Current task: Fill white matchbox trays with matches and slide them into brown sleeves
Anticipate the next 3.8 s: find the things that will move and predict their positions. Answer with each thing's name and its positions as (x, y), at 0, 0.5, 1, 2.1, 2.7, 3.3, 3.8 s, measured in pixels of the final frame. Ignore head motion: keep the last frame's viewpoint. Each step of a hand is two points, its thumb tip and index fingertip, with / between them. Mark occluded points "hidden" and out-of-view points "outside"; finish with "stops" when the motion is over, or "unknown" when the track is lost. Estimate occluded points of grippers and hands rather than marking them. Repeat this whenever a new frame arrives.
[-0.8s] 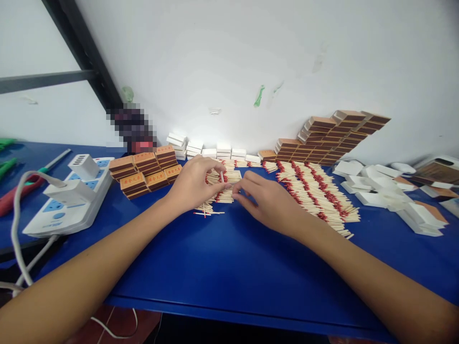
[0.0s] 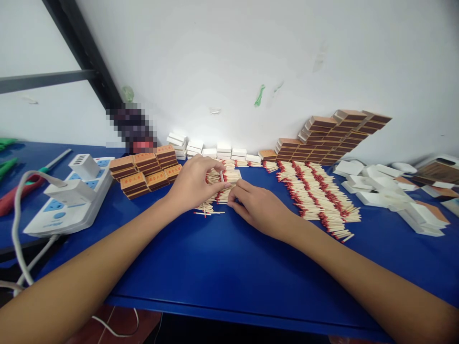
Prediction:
white matchbox tray with matches: (232, 176) (232, 176) (233, 176) (233, 177) (241, 187) stops
small bunch of red-tipped matches: (225, 204) (224, 204) (225, 204) (226, 209) (243, 182) (243, 182) hidden
left hand: (229, 184)/(225, 173) (229, 184)/(225, 173) (229, 185)/(226, 173) (228, 185)/(225, 174) (238, 196)/(235, 182) stops
right hand: (233, 202)/(232, 204) (232, 203)/(231, 204) (231, 203)/(230, 206) (232, 209)/(234, 211) (248, 182)/(250, 184) stops

